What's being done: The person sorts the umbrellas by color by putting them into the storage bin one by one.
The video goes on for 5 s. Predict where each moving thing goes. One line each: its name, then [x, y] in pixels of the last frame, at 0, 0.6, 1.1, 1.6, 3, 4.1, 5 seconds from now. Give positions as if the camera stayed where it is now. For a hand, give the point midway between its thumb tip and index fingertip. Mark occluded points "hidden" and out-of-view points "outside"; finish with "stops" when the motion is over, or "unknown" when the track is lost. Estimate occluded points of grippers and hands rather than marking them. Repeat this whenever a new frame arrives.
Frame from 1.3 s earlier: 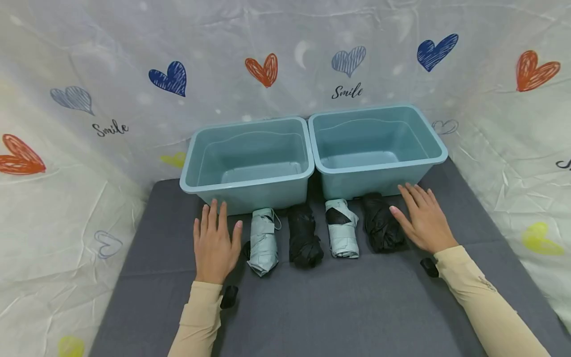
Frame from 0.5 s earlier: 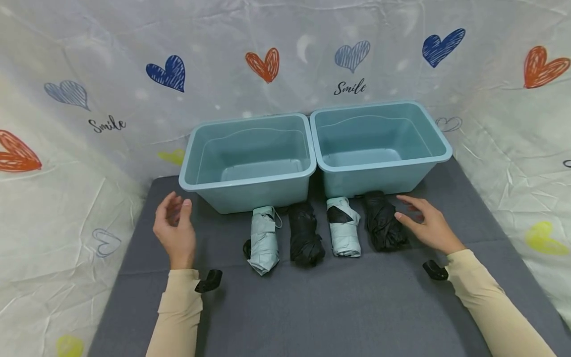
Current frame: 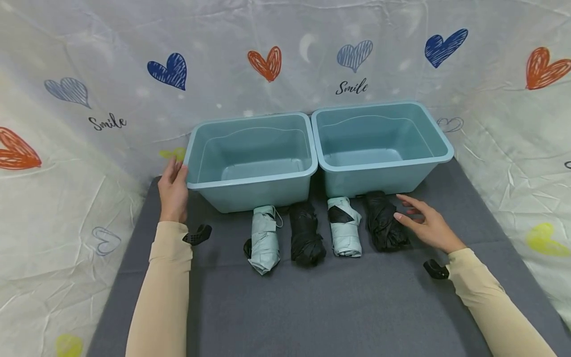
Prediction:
black folded umbrella: [385, 223] [385, 223] [385, 223] [381, 222] [363, 227] [238, 149] [221, 154]
right hand: [377, 204] [370, 206] [360, 209] [351, 211] [337, 212] [222, 136] [204, 145]

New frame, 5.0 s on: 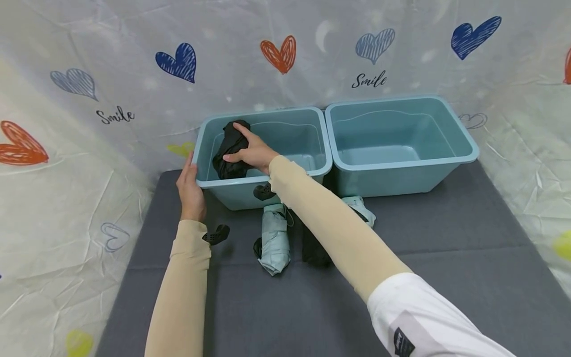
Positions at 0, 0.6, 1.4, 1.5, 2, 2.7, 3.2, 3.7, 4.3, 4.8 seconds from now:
black folded umbrella: [232, 151] [225, 155] [223, 159] [223, 160] [223, 161] [229, 165] [242, 168] stops
right hand: [214, 141] [206, 148] [203, 153] [203, 153] [206, 149] [210, 148] [206, 146] [238, 135] [303, 173] [345, 213]

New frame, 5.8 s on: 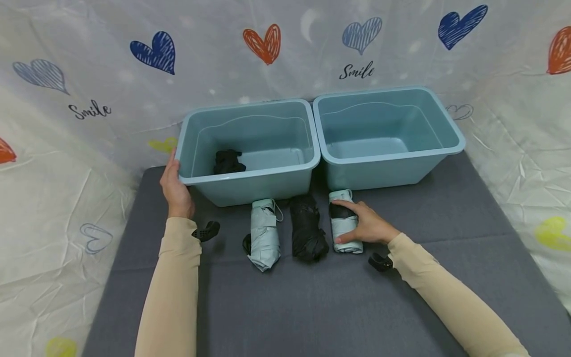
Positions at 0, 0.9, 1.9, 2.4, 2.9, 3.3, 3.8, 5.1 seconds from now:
light blue folded umbrella with black patch: [344, 221] [360, 212] [359, 136] [349, 124] [338, 134] [336, 134] [335, 136] [335, 148]
right hand: [316, 219] [336, 205] [336, 128] [325, 117] [313, 130] [311, 132] [312, 134] [312, 128]

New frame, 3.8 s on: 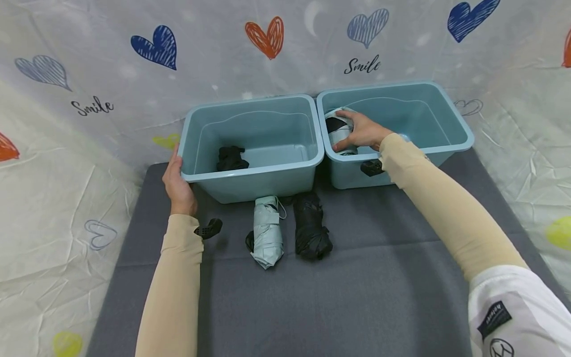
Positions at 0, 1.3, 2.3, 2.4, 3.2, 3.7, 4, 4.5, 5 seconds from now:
light blue folded umbrella with black patch: [339, 133] [339, 145] stops
black folded umbrella: [311, 227] [311, 227] [311, 227] [311, 227] [303, 234] [259, 146] [252, 127] [250, 138] [251, 140]
right hand: [315, 131] [316, 124] [307, 195] [300, 207] [279, 224] [237, 135] [226, 120] [221, 134] [222, 139]

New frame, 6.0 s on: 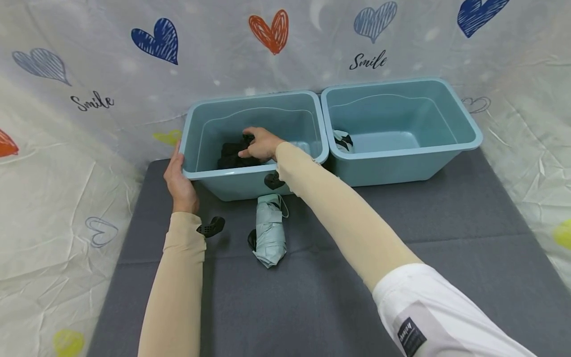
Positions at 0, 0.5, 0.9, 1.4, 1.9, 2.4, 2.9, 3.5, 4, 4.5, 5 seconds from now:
light blue folded umbrella: [270, 230] [270, 230] [270, 230] [270, 230] [270, 230] [270, 230] [268, 231] [266, 230] [289, 236] [330, 209] [371, 137]
right hand: [227, 142] [224, 139] [229, 132] [247, 150] [262, 210] [250, 224] [242, 225] [237, 226] [266, 225] [306, 199] [348, 130]

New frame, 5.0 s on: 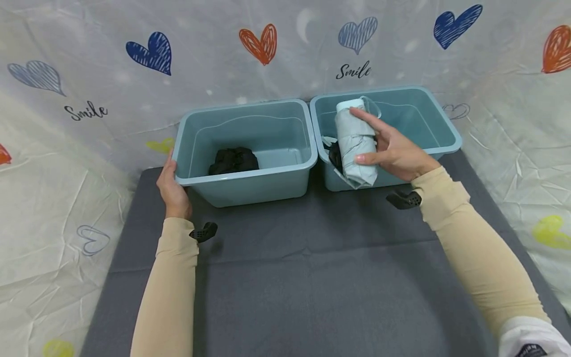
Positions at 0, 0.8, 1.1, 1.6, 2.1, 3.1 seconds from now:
light blue folded umbrella: [356, 142] [360, 129] [360, 132] [357, 133] [355, 136] [348, 147]
right hand: [334, 135] [337, 124] [335, 129] [334, 134] stops

